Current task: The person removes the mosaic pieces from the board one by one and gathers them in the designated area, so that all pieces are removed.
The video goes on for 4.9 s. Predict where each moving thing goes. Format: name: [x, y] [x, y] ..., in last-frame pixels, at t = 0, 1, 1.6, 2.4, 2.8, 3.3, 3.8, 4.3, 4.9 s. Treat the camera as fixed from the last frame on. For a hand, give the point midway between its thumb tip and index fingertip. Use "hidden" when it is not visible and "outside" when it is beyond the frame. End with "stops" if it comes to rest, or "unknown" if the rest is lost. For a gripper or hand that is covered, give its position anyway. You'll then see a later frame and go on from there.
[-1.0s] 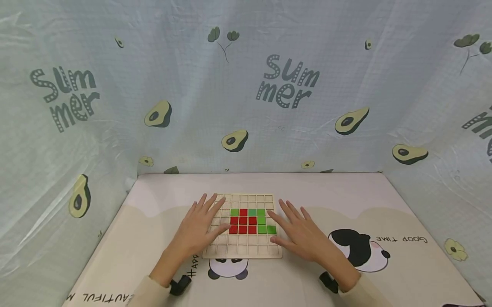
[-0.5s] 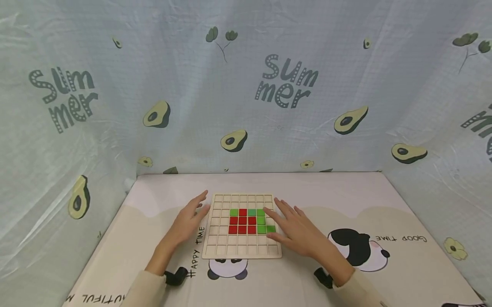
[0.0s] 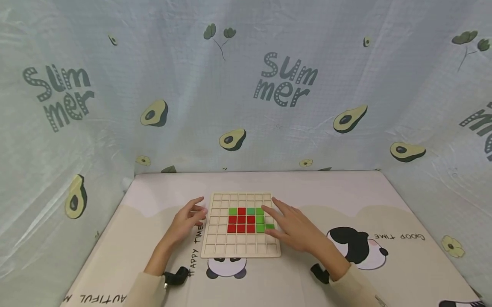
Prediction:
left hand: [202, 204] [207, 220] stops
right hand: [261, 218] [258, 213] [259, 214] [256, 209] [256, 208] [255, 211] stops

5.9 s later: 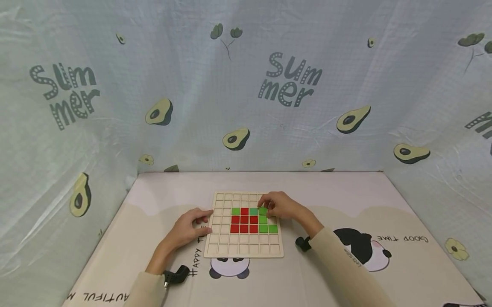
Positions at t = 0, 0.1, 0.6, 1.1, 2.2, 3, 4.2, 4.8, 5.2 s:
light green square tile: [263, 211] [263, 211] [263, 211] [262, 211] [294, 207] stops
right hand: [259, 212] [259, 212] [259, 211] [258, 209] [290, 204] stops

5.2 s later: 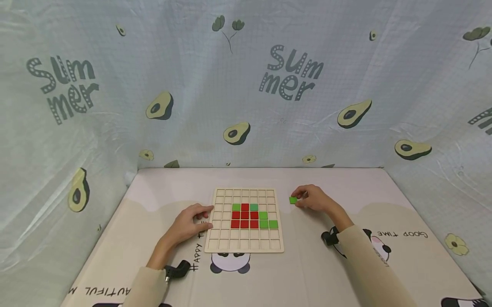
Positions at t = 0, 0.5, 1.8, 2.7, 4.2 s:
right hand: [291, 200] [291, 199] [260, 214] [261, 212] [263, 211]

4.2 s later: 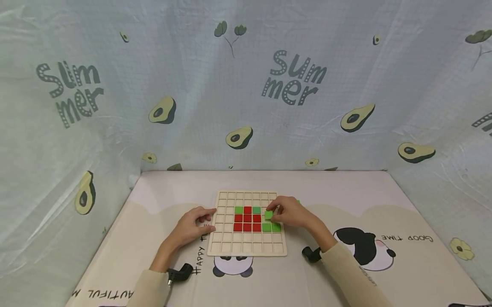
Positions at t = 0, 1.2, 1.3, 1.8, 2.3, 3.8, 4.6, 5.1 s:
light green square tile: [269, 215] [292, 206] [294, 205] [299, 203] [305, 202] [309, 201] stops
right hand: [266, 216] [289, 207] [290, 206] [296, 204] [302, 203] [306, 201] stops

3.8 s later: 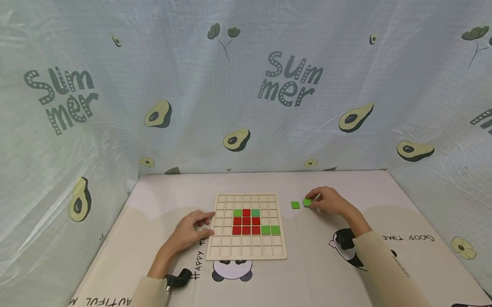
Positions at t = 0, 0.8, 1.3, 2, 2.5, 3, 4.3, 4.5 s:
right hand: [305, 202] [305, 204] [305, 204] [306, 204] [306, 205] [308, 203] [266, 205] [260, 205]

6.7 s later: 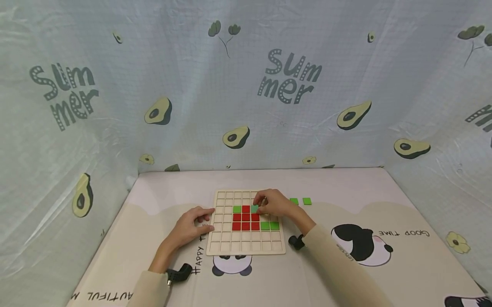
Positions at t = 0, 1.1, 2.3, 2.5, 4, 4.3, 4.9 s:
teal green square tile: [254, 209] [255, 208] [256, 208] [259, 206] [304, 192] [312, 193] [321, 199]
right hand: [252, 209] [251, 210] [252, 208] [256, 207] [301, 193] [308, 194] [317, 199]

